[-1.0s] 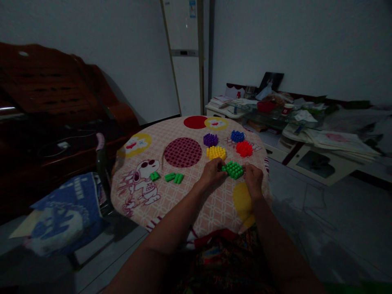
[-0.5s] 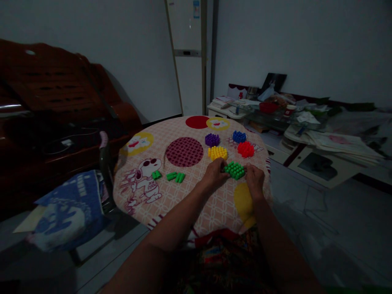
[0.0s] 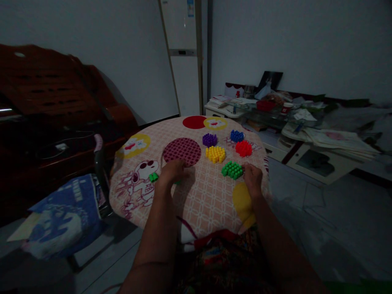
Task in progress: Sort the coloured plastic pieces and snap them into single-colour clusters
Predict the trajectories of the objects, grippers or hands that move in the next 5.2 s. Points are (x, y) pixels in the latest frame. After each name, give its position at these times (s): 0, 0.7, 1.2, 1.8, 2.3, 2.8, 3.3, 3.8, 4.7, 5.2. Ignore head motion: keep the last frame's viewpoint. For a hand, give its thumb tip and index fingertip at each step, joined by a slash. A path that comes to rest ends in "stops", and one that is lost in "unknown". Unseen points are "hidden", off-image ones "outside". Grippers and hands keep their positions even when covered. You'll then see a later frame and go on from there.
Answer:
green plastic piece: (190, 176) (208, 172) (215, 177) (231, 175) (229, 174) (228, 176) hidden hidden hidden hidden
green plastic piece: (168, 177) (168, 177) (168, 177) (168, 177) (168, 177) (176, 172) (183, 168) (223, 161) hidden hidden
left hand: (186, 175)/(186, 170) (207, 173)/(209, 171) (210, 184)/(216, 176) (229, 179)/(232, 177) (226, 175)/(230, 170) (175, 176)/(177, 165) (185, 171)/(185, 170) (222, 161)/(223, 160) (187, 159)/(186, 156) (162, 175)/(159, 174)

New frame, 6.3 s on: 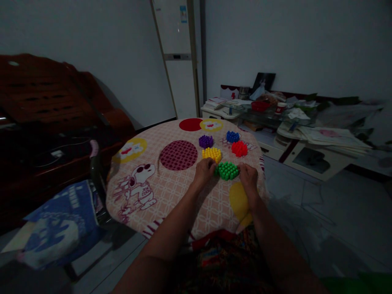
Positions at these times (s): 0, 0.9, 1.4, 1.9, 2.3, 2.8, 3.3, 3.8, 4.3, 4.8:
cluster of green pieces: (228, 171) (228, 171) (228, 171) (216, 165) (194, 158) hidden hidden hidden hidden hidden
cluster of yellow pieces: (212, 154) (212, 154) (212, 154) (212, 154) (189, 147) (175, 143) (173, 144) (173, 142) (174, 143) hidden
cluster of red pieces: (239, 149) (239, 149) (239, 149) (239, 149) (205, 150) (168, 140) (168, 140) (168, 140) (167, 148) hidden
cluster of purple pieces: (206, 141) (206, 141) (206, 141) (206, 141) (206, 141) (191, 146) (191, 150) (186, 157) (186, 157) hidden
cluster of blue pieces: (233, 137) (233, 137) (233, 137) (233, 137) (233, 137) (233, 137) (233, 137) (233, 137) (226, 140) (211, 144)
left hand: (214, 166)/(215, 166) (210, 169)/(214, 167) (217, 166)/(219, 164) (236, 171)/(238, 166) (198, 160)/(197, 155) (162, 150)/(157, 142) (160, 150)/(158, 148) (158, 147)/(155, 142) (167, 144)/(162, 139) (205, 161)/(205, 149)
right hand: (242, 164)/(237, 170) (242, 164)/(237, 171) (242, 164)/(236, 170) (245, 144)/(247, 143) (203, 148)/(204, 145) (190, 139)/(188, 136) (186, 140)/(185, 138) (202, 130)/(201, 129) (229, 135)/(229, 136) (211, 135)/(210, 134)

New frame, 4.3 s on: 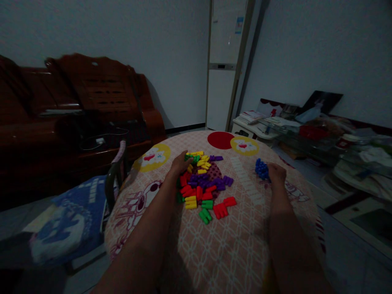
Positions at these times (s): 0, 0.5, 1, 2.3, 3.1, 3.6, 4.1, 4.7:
cluster of blue pieces: (262, 170) (243, 172) (240, 173) (214, 184) (214, 184) (214, 184) (194, 182) hidden
left hand: (192, 159)/(188, 152) (232, 198)/(235, 181) (203, 180)/(207, 176) (197, 182)/(198, 178) (196, 206)/(202, 184) (182, 215)/(183, 179) (181, 192)/(181, 169) (201, 203)/(212, 180)
right hand: (268, 165)/(266, 166) (245, 161)/(244, 158) (243, 162)/(240, 160) (247, 162)/(247, 158) (215, 160)/(213, 158) (233, 214)/(226, 181) (194, 202)/(194, 173) (221, 168)/(220, 167)

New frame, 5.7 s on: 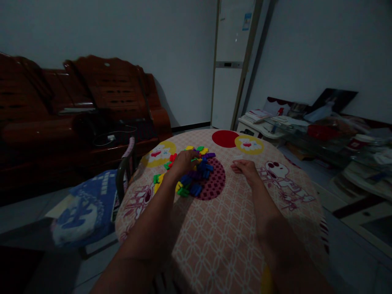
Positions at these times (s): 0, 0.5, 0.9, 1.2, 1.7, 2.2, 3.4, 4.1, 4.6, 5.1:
blue plastic piece: hidden hidden hidden (207, 158) (225, 161) (255, 160) (273, 167) stops
blue plastic piece: hidden hidden hidden hidden hidden hidden (216, 157) (244, 158) (281, 168) (277, 170)
left hand: (196, 163)/(200, 160) (195, 156)/(198, 154) (202, 171)/(202, 166) (208, 162)/(206, 158) (223, 166)/(225, 162) (218, 162)/(219, 158) (213, 160)/(217, 157) (222, 166)/(226, 162) (218, 163)/(220, 161) (203, 157)/(204, 154)
right hand: (233, 162)/(233, 163) (233, 164)/(233, 165) (233, 164)/(234, 165) (230, 162)/(230, 163) (227, 170)/(223, 162) (252, 164)/(251, 165) (234, 162)/(231, 159) (242, 159)/(245, 156) (283, 167)/(281, 165) (279, 168)/(277, 166)

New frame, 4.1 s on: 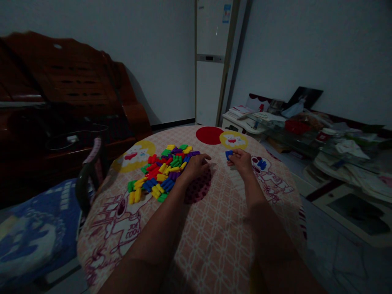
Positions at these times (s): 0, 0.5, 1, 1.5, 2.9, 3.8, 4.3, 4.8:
blue plastic piece: (229, 155) (263, 162) (260, 165) hidden hidden hidden hidden hidden
left hand: (207, 165)/(211, 160) (202, 162)/(205, 160) (186, 157)/(187, 154) (193, 169)/(194, 167) (207, 162)/(209, 161) (199, 158)/(200, 158) stops
right hand: (227, 156)/(230, 153) (266, 162)/(264, 159) (262, 163)/(260, 161) (246, 156)/(244, 157) unknown

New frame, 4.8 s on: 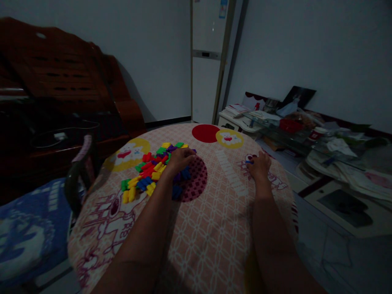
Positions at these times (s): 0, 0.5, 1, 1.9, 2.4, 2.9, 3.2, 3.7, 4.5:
blue plastic piece: hidden hidden hidden (197, 160) (210, 155) (250, 155) (254, 155) (250, 161) (250, 161)
blue plastic piece: hidden hidden hidden hidden hidden hidden hidden (186, 176) (178, 179)
left hand: (195, 156)/(195, 157) (185, 154)/(186, 153) (178, 158)/(183, 156) (194, 158)/(197, 156) (208, 155)/(206, 154) (209, 157)/(208, 155) (209, 157)/(207, 156) (180, 144)/(179, 143) (143, 151)/(144, 149)
right hand: (248, 163)/(249, 163) (256, 160)/(254, 161) (248, 154)/(247, 154) (215, 160)/(213, 158) (210, 159)/(211, 153) (249, 155)/(250, 151) (254, 155)/(255, 153) (252, 152)/(252, 150) (179, 189)/(172, 184)

